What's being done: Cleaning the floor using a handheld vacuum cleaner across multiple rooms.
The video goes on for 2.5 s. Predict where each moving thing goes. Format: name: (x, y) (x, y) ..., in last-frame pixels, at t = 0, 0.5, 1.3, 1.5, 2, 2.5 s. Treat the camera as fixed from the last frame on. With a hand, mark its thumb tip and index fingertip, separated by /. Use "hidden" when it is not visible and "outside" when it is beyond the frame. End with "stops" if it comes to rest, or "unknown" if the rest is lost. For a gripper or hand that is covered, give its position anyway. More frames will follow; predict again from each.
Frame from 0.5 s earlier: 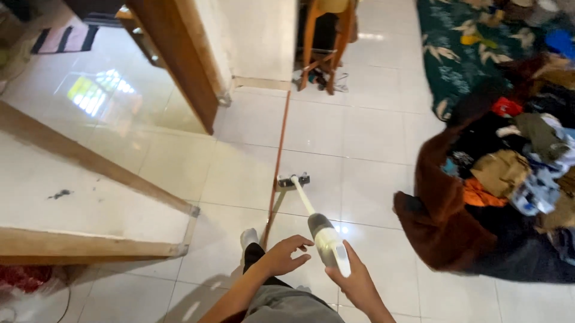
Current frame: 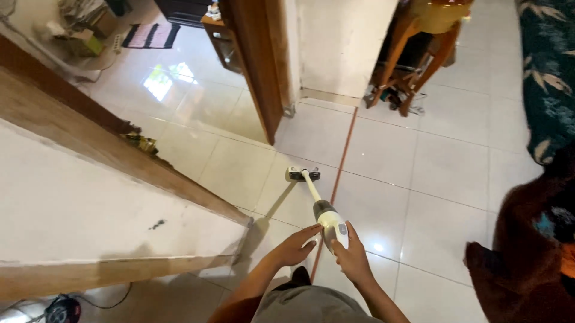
white stick vacuum cleaner: (323, 210) (295, 185) (307, 120) (309, 120) (316, 128) (311, 182)
left hand: (313, 244)/(321, 226) (265, 212)/(271, 204) (308, 160)/(304, 146) (310, 159)/(305, 147) (290, 184)/(286, 163) (227, 222)/(227, 214)
right hand: (333, 241)/(348, 222) (303, 204)/(313, 192) (313, 139)/(322, 137) (317, 140)/(326, 138) (322, 145)/(332, 133) (317, 213)/(326, 207)

